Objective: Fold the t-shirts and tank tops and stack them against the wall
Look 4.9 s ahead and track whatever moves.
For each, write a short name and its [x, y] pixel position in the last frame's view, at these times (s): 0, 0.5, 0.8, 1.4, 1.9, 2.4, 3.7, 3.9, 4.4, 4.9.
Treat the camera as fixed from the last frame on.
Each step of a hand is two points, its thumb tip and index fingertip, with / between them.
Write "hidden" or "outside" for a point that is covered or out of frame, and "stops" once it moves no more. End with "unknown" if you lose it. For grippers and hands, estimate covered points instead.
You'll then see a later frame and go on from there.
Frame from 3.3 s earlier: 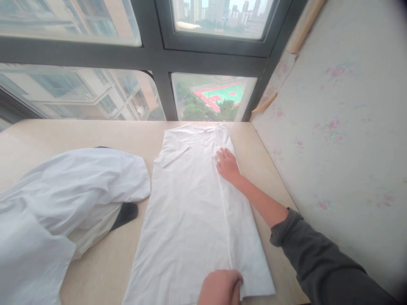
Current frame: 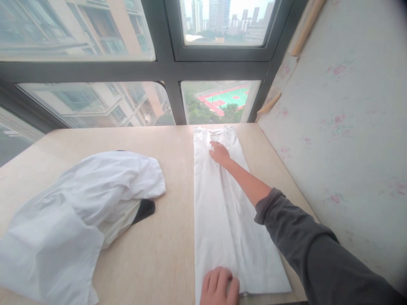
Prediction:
plain white t-shirt: [230, 203] [229, 203] [227, 204] [227, 207] [229, 217] [234, 223] [222, 190] [222, 191] [227, 220] [234, 244]
right hand: [211, 151]/[210, 143] [229, 203]/[222, 197] [238, 226]/[230, 218] [262, 277]/[254, 257] [299, 300]/[280, 293] [310, 259]/[299, 256] [258, 215]/[249, 205] [257, 242]/[248, 220] [273, 298]/[262, 261] [305, 295]/[292, 289]

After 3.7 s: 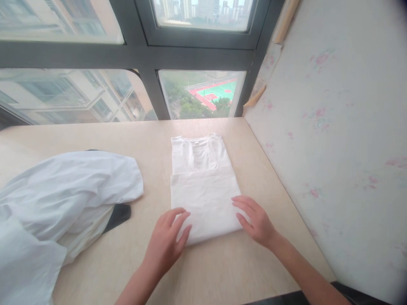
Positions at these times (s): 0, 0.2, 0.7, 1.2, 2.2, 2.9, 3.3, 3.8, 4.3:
plain white t-shirt: [203, 191] [205, 192] [210, 225] [216, 258] [206, 187] [205, 184] [206, 186] [224, 173] [232, 146]
left hand: [187, 226]/[190, 214] [196, 259]/[199, 230] outside/[200, 285] outside [178, 176]/[173, 169] [191, 177]/[189, 164] [201, 178]/[193, 165] [191, 185]/[188, 174] [192, 186]/[191, 176]
right hand: [240, 215]/[232, 205] [239, 242]/[230, 220] [253, 297]/[243, 262] [283, 293]/[270, 289] [231, 173]/[234, 163] [226, 173]/[219, 164] [214, 178]/[216, 165] [233, 164]/[235, 154] [241, 141]/[242, 134]

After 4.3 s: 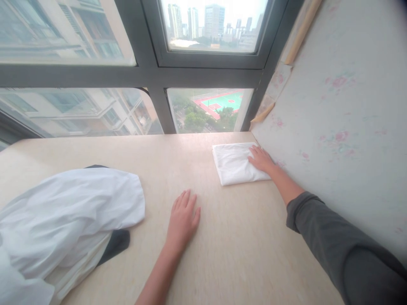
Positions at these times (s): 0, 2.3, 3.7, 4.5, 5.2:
plain white t-shirt: [240, 163] [285, 215] stops
white tank top with black slogan: [67, 216] [176, 203] [185, 223] [180, 223] [180, 227]
left hand: [197, 208]/[197, 196] [148, 198]/[139, 183] [164, 241]/[179, 222] [206, 294]/[203, 268] outside
right hand: [249, 157]/[250, 149] [236, 227]/[229, 215] outside outside [170, 256]/[161, 263]

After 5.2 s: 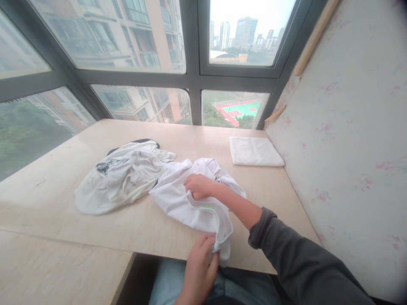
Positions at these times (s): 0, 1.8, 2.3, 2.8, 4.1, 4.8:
white tank top with black slogan: [194, 199] hidden [212, 165] [211, 171] [216, 167] [216, 164]

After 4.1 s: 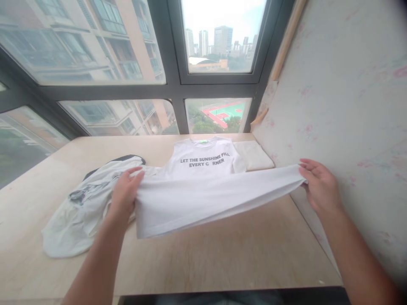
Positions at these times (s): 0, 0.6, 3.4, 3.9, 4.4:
white tank top with black slogan: [207, 182] [207, 176] hidden [213, 199] [214, 205]
left hand: [146, 173]/[143, 170] [168, 216]/[165, 206] unknown
right hand: [297, 169]/[298, 163] [275, 215]/[271, 209] unknown

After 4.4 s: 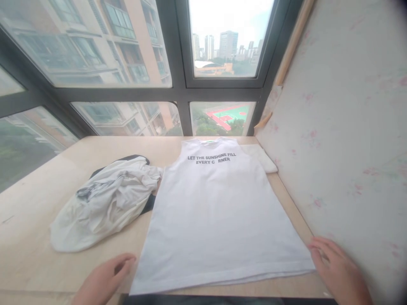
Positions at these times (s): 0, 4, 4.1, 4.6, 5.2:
white tank top with black slogan: [216, 208] [230, 208] [228, 208] [227, 207] [231, 207]
left hand: [133, 260]/[135, 265] [215, 278]/[222, 282] [216, 279]/[224, 280] [214, 281]/[221, 280] [215, 279]/[221, 276]
right hand: [314, 250]/[309, 247] [208, 164]/[205, 162] [208, 166]/[205, 163] [260, 202]/[258, 195] [305, 252]/[306, 244]

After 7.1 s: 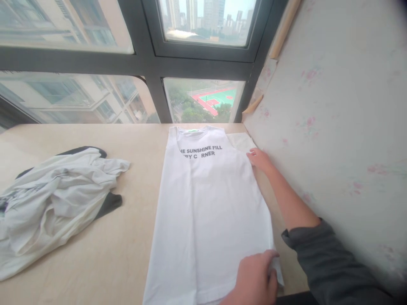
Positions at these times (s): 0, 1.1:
white tank top with black slogan: [211, 208] [199, 215]
right hand: [248, 156]/[248, 154] [205, 163]/[200, 161]

